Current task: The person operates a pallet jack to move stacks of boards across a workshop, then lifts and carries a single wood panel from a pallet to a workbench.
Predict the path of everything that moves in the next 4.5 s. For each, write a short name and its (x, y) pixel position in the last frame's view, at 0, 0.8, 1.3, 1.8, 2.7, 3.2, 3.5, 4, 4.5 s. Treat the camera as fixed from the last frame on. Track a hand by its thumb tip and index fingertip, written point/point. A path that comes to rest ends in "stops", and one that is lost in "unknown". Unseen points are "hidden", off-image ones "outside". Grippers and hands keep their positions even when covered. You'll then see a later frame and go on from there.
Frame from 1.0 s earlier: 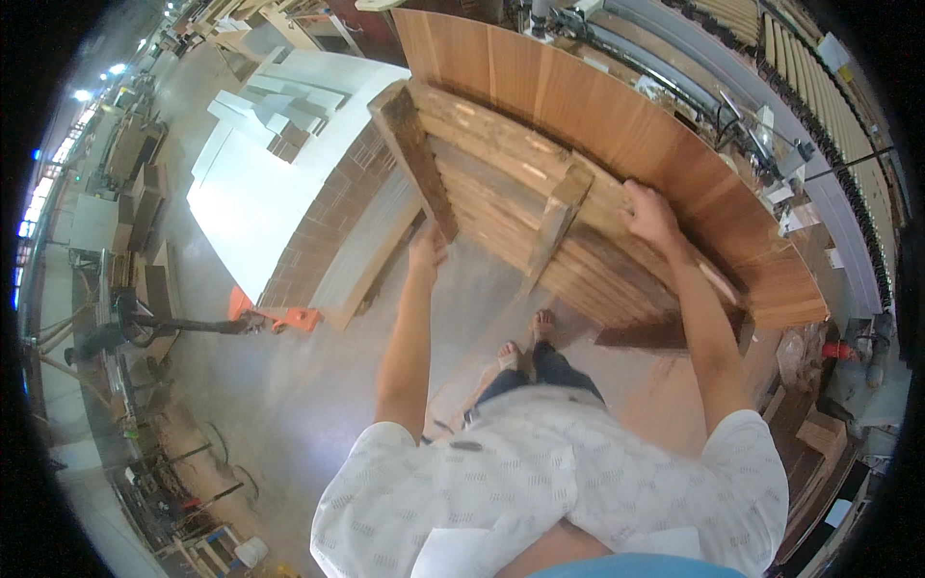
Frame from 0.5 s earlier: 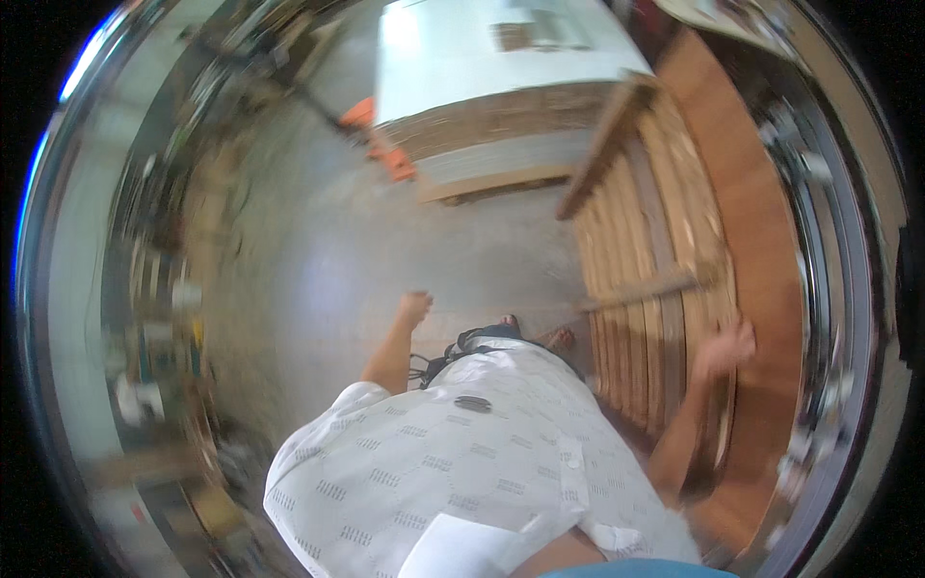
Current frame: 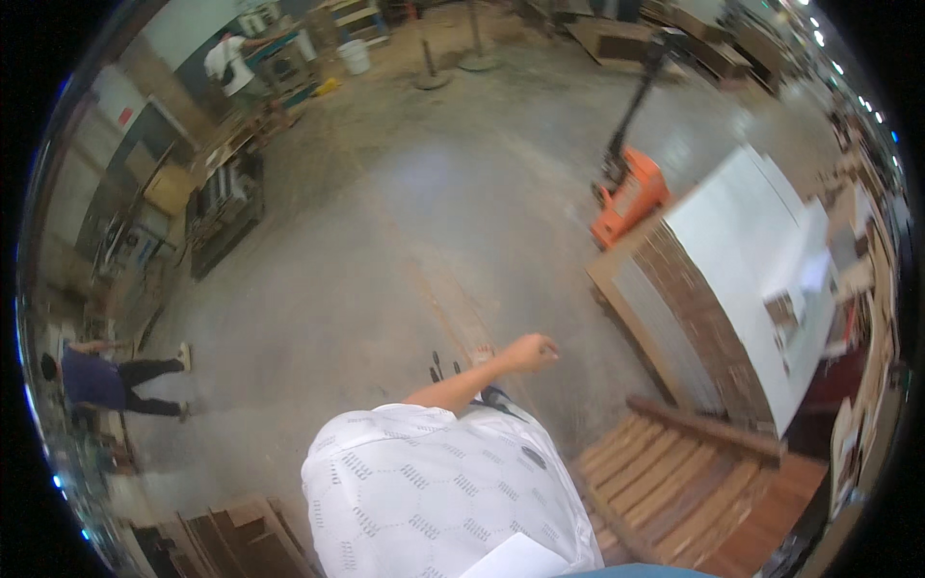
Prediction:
orange pallet jack: (622, 195) (622, 195) (622, 195) (606, 79) (585, 49) (571, 68) (543, 62) (541, 69) (528, 67)
stack of white boards on a pallet: (730, 282) (730, 282) (730, 282) (730, 282) (730, 282) (730, 282) (581, 39) (589, 50) (571, 41)
left hand: (550, 362)/(555, 350) (449, 116)/(452, 110) (464, 43)/(467, 37) (534, 4)/(542, 1) (592, 44)/(589, 48) (551, 62)/(546, 61) (523, 66)/(519, 65) (509, 66)/(505, 67) (504, 65)/(497, 66)
right hand: (685, 537)/(693, 543) (580, 133)/(593, 142) (612, 33)/(619, 33) (678, 49)/(683, 68) (556, 40)/(559, 43) (521, 55)/(520, 55) (497, 70)/(497, 73) (481, 69)/(482, 74) (477, 75)/(481, 81)

